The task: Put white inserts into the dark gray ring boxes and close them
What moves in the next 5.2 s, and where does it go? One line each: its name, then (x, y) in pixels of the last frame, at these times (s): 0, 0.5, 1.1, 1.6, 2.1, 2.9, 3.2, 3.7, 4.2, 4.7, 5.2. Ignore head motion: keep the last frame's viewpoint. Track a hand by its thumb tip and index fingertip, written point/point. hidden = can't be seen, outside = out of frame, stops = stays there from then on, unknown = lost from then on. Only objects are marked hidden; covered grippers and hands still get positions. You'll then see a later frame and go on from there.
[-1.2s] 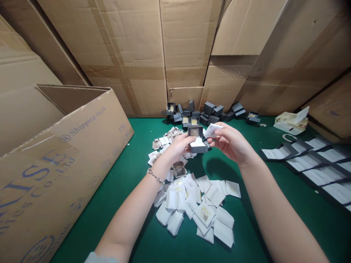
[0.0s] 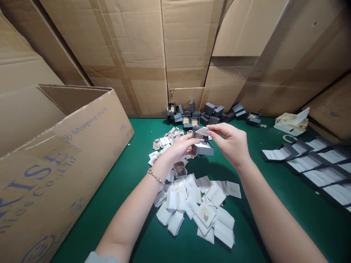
dark gray ring box: (202, 144) (203, 145) (201, 145) (201, 147) (199, 148) (199, 147) (198, 148) (239, 162) (289, 165) (288, 160) (288, 160)
white lid insert: (202, 131) (201, 136) (201, 136) (200, 140) (200, 141) (200, 140) (199, 141) hidden hidden hidden hidden
left hand: (201, 140)/(202, 140) (201, 141)/(200, 140) (200, 134)/(200, 137) (197, 137)/(197, 140) (193, 141)/(197, 141) (194, 139)/(199, 136) (193, 141)/(198, 136) (174, 146)/(179, 139) (174, 147)/(180, 139) (179, 151)/(183, 147) (183, 151)/(182, 144)
right hand: (208, 131)/(205, 130) (205, 134)/(202, 136) (201, 132)/(200, 135) (200, 139)/(198, 138) (205, 141)/(197, 138) (204, 140)/(197, 134) (205, 142)/(199, 138) (247, 156)/(242, 154) (294, 163)/(297, 158) (228, 139)/(234, 138) (199, 141)/(201, 144)

